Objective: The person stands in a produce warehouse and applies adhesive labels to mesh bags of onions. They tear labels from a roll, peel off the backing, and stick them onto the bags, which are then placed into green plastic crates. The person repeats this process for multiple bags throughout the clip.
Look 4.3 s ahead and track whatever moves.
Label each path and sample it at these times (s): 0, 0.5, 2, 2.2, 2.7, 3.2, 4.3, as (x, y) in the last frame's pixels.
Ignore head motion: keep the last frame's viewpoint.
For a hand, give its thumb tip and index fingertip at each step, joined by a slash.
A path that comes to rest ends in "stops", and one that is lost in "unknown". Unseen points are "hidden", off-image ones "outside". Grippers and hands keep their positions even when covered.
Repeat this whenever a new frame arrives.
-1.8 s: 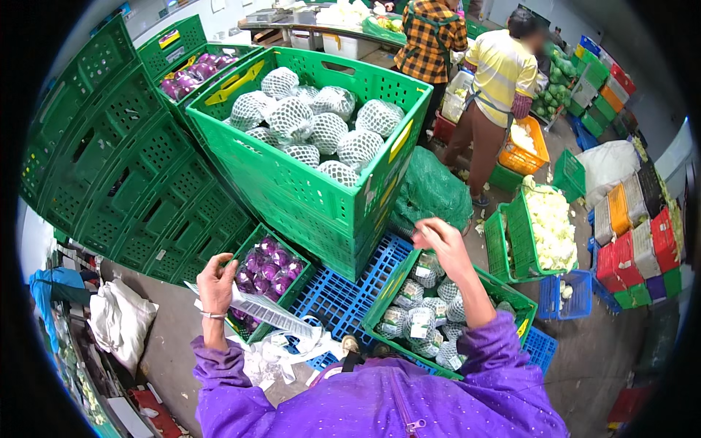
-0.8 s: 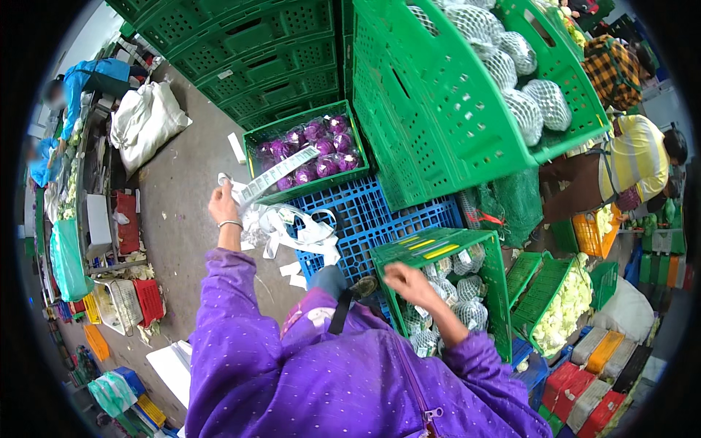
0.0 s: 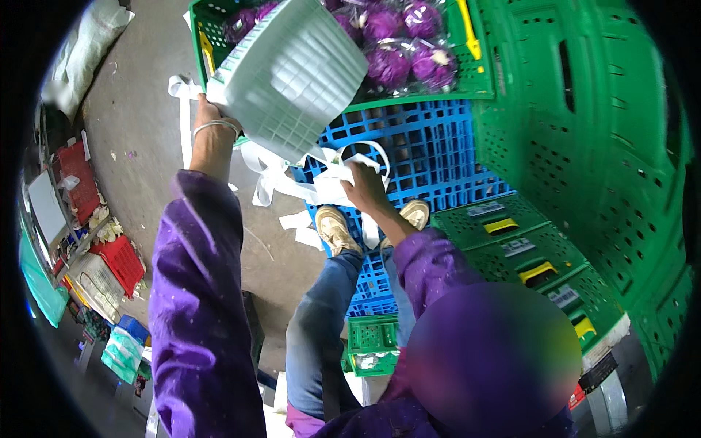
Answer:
white sheet of small stickers: (290, 77) (333, 34) stops
long white label strip: (329, 181) (322, 199) hidden hidden hidden hidden hidden
left hand: (201, 91)/(224, 84) (299, 208)/(310, 208) unknown
right hand: (342, 182)/(348, 164) (346, 238)/(348, 233) unknown

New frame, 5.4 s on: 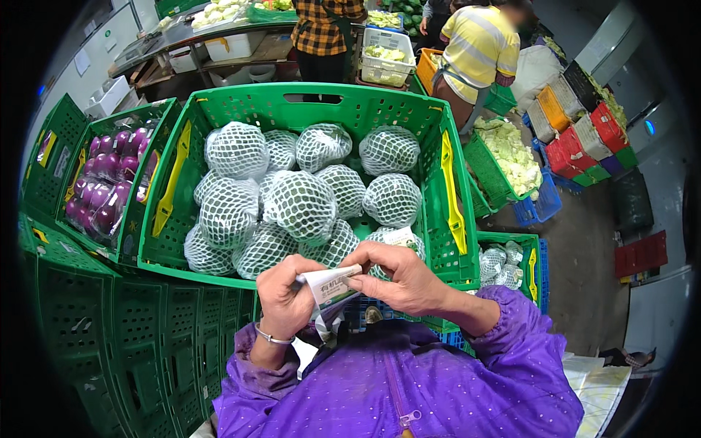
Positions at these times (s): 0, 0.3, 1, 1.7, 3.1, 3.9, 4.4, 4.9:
long white label strip: (331, 289) (334, 286) (318, 275) (314, 296) (312, 318) (382, 307) (454, 290) (443, 314)
green crate of netted produce: (307, 192) (307, 192) (307, 192) (307, 192) (322, 195) (468, 236) (534, 276) (512, 273)
green and white label: hidden (407, 193) (552, 275) stops
green and white label: hidden hidden hidden (389, 139) (554, 246) stops
left hand: (325, 274)/(318, 275) (305, 285)/(286, 292) (289, 256)/(292, 250) (280, 284)/(268, 293) (149, 185)/(152, 182) (227, 185)/(237, 184) (461, 257)/(460, 249) (439, 287)/(437, 286)
right hand: (352, 287)/(344, 273) (422, 172)/(417, 169) (330, 280)/(314, 257) (398, 133)/(400, 124) (433, 179)/(443, 163) (551, 246)/(552, 228) (575, 279)/(576, 267) (558, 272)/(560, 263)

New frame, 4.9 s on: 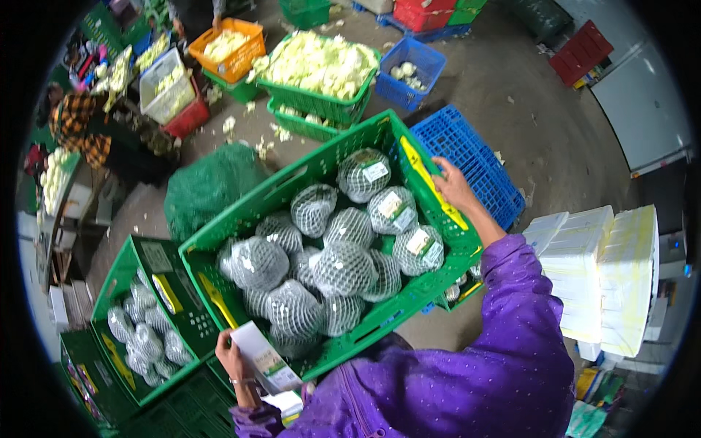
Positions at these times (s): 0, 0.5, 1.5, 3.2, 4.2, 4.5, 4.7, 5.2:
long white label strip: (263, 357) (249, 379) (278, 361) outside (300, 381) (298, 369) (295, 374) (328, 344)
green and white label: hidden hidden (294, 358) hidden (345, 270) stops
green and white label: hidden hidden hidden hidden hidden (406, 266) (393, 266) (388, 276)
left hand: (235, 335)/(236, 334) (224, 378)/(221, 369) (256, 367)/(246, 368) unknown
right hand: (434, 180)/(432, 162) (255, 351)/(235, 337) (319, 348)/(314, 347) (241, 406)/(245, 399) (311, 379)/(312, 372) (410, 261)/(408, 253) (396, 264)/(394, 253) (331, 349)/(317, 329)

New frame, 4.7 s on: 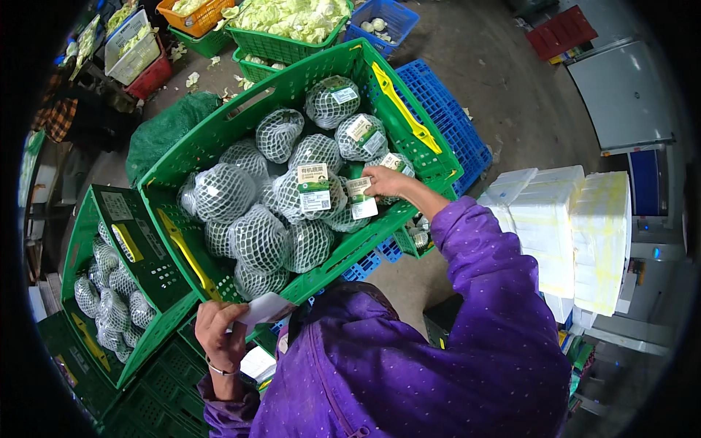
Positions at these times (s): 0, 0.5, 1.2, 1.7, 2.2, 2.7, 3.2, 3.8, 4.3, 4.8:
long white label strip: (263, 311) (298, 267) (300, 257) (291, 297) (284, 268) (273, 259) (252, 300) (270, 310) (270, 318) (254, 341)
green and white label: hidden hidden (329, 194) (325, 154) (321, 148) stops
green and white label: hidden hidden hidden hidden hidden hidden hidden hidden (274, 310) (254, 245)
left hand: (242, 320)/(238, 309) (285, 254)/(269, 255) (283, 281)/(273, 278) (273, 306)/(272, 295) (251, 261)/(246, 263) (248, 281)/(239, 292) (232, 292)/(223, 289) (257, 310)/(247, 322) (266, 314)/(256, 324) (246, 353)/(242, 354)
right hand: (364, 195)/(362, 184) (301, 273)/(285, 250) (337, 181)/(331, 178) (322, 151)/(317, 141) (282, 256)/(262, 243) (286, 112)/(287, 107) (255, 174)/(253, 153) (277, 299)/(274, 291) (276, 296)/(273, 295) (254, 249)/(246, 213)

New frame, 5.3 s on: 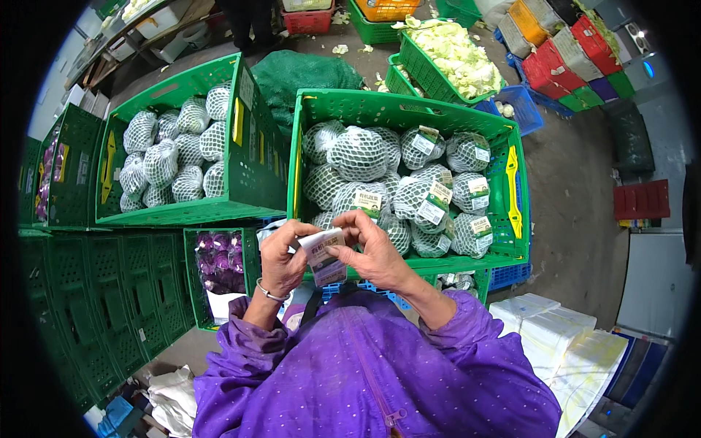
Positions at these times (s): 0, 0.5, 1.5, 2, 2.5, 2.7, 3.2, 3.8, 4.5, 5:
long white label strip: (323, 254) (316, 258) (336, 272) (293, 294) (309, 295) (316, 297) (388, 273) (372, 270) (366, 264) (327, 254)
green and white label: hidden hidden hidden (404, 243) (397, 242) (396, 242) (392, 242) (386, 241) (397, 239) (397, 239)
left hand: (314, 242)/(315, 234) (288, 258)/(272, 262) (328, 267)/(323, 265) (281, 300)/(269, 305) (294, 303)/(284, 307) (303, 300)/(297, 299) (392, 260)/(392, 255) (358, 247)/(352, 244) (347, 263)/(353, 251) (307, 246)/(306, 240)
right hand: (330, 251)/(328, 226) (377, 145)/(383, 139) (353, 275)/(351, 267) (408, 240)/(404, 232) (404, 245)/(402, 227) (404, 247)/(406, 228) (395, 245)/(394, 222) (388, 256)/(390, 219) (410, 209)/(431, 176) (338, 252)/(329, 241)

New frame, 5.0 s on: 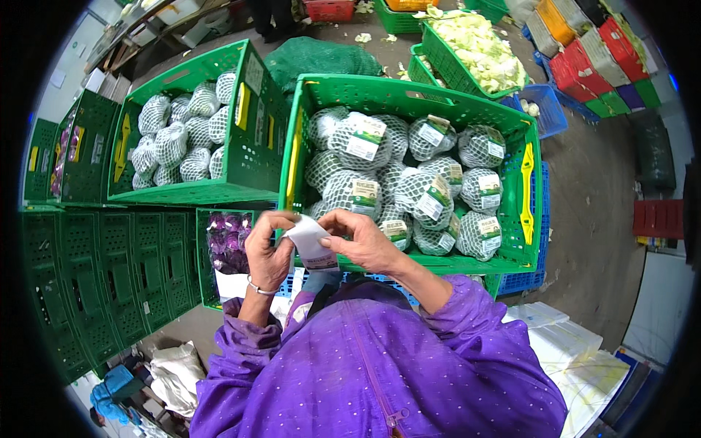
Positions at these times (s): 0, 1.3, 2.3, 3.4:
long white label strip: (312, 242) (284, 214) (262, 223) (255, 218)
green and white label: hidden hidden (339, 125) (312, 120)
left hand: (294, 233)/(291, 226) (277, 185)/(273, 186) (253, 224)/(248, 217) (260, 216)/(256, 207)
right hand: (323, 242)/(316, 230) (292, 192)/(288, 180) (346, 118)/(349, 113) (266, 213)/(264, 208)

